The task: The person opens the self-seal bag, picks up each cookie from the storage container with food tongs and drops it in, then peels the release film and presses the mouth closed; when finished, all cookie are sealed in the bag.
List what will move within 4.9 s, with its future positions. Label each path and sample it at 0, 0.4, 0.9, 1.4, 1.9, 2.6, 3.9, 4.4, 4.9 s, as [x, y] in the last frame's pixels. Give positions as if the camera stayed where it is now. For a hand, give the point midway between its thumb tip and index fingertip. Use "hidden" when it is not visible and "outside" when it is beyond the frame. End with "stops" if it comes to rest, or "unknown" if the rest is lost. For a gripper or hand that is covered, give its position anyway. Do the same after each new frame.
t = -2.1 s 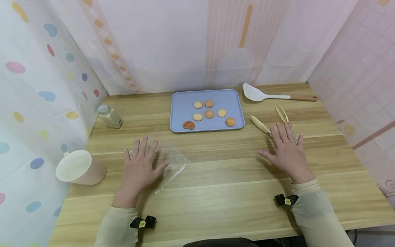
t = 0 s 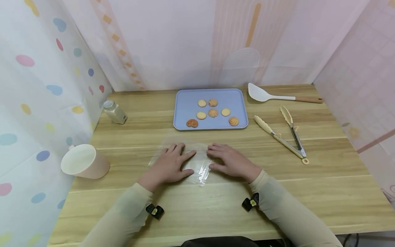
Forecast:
clear self-seal plastic bag: [189, 162] [191, 161] [191, 160] [193, 156] [194, 154] [194, 149] stops
left hand: [186, 160] [192, 160] [199, 159] [196, 157] [193, 154] [190, 149] [193, 149] [192, 151] [190, 146]
right hand: [199, 159] [203, 157] [204, 156] [205, 156] [204, 154] [205, 150] [199, 149] stops

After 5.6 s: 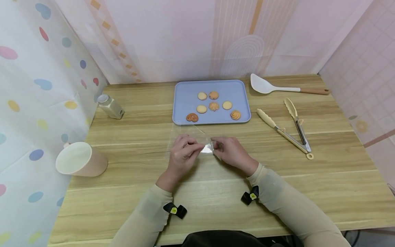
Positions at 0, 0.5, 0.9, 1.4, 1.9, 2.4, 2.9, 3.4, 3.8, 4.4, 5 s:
clear self-seal plastic bag: [194, 141] [195, 143] [194, 141] [196, 144] [197, 143] [192, 143] [186, 142] stops
left hand: [194, 146] [189, 141] [192, 143] [190, 144] [189, 144] [182, 141] [175, 139] [171, 138] stops
right hand: [203, 145] [200, 149] [203, 147] [206, 144] [207, 142] [211, 140] [277, 132] [288, 138] [285, 133] stops

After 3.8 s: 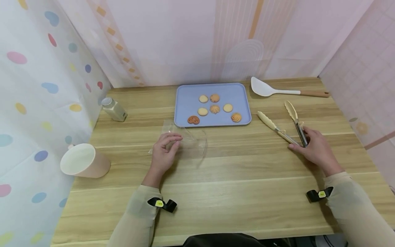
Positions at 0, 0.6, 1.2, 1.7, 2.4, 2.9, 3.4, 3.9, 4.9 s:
cream-tipped metal food tongs: [291, 132] [290, 132] [288, 130] [275, 126] [267, 126] [263, 121] [264, 118] [260, 120] [257, 124]
right hand: [286, 135] [287, 132] [284, 133] [271, 130] [262, 127] [259, 120] [259, 118] [256, 121] [255, 125]

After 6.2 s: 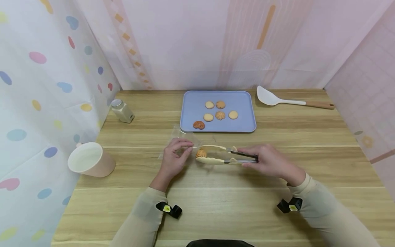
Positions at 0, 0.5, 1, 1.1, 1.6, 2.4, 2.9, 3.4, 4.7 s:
cream-tipped metal food tongs: [229, 156] [228, 158] [223, 159] [221, 159] [212, 157] [212, 157] [217, 158] [209, 157] [232, 161]
round swirl cookie: [201, 154] [200, 155] [196, 154] [195, 152] hidden hidden hidden [184, 151] hidden
right hand: [230, 157] [228, 159] [223, 159] [221, 159] [212, 158] [212, 158] [217, 159] [210, 157] [233, 161]

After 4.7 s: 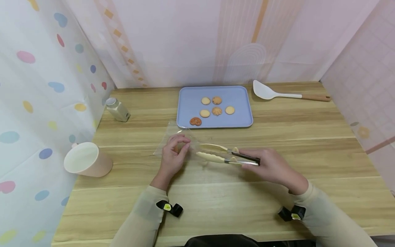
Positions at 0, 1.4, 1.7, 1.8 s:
cream-tipped metal food tongs: [230, 157] [240, 120] [238, 119] [237, 118]
right hand: [230, 157] [236, 121] stops

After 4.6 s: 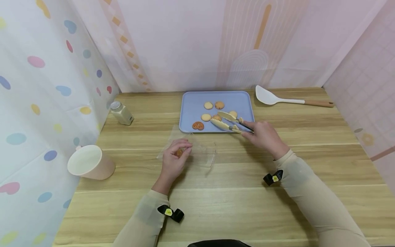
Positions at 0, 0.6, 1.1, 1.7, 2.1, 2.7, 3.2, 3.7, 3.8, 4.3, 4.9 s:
cream-tipped metal food tongs: [236, 126] [241, 127] [246, 144] [236, 164] [224, 162] [223, 160] [217, 159] [212, 155] [213, 155] [222, 160] [216, 158]
flower-shaped golden cookie: [217, 118] [219, 118] [219, 132] [209, 156] [197, 154] [199, 151] hidden hidden hidden [187, 152] hidden
left hand: [182, 147] [183, 147] [184, 146] [184, 147] [183, 147] [185, 148] [188, 149] [185, 148] [186, 148] [188, 149] [190, 150]
right hand: [232, 128] [238, 130] [246, 148] [237, 165] [224, 162] [224, 162] [217, 161] [212, 157] [213, 157] [220, 160] [216, 160]

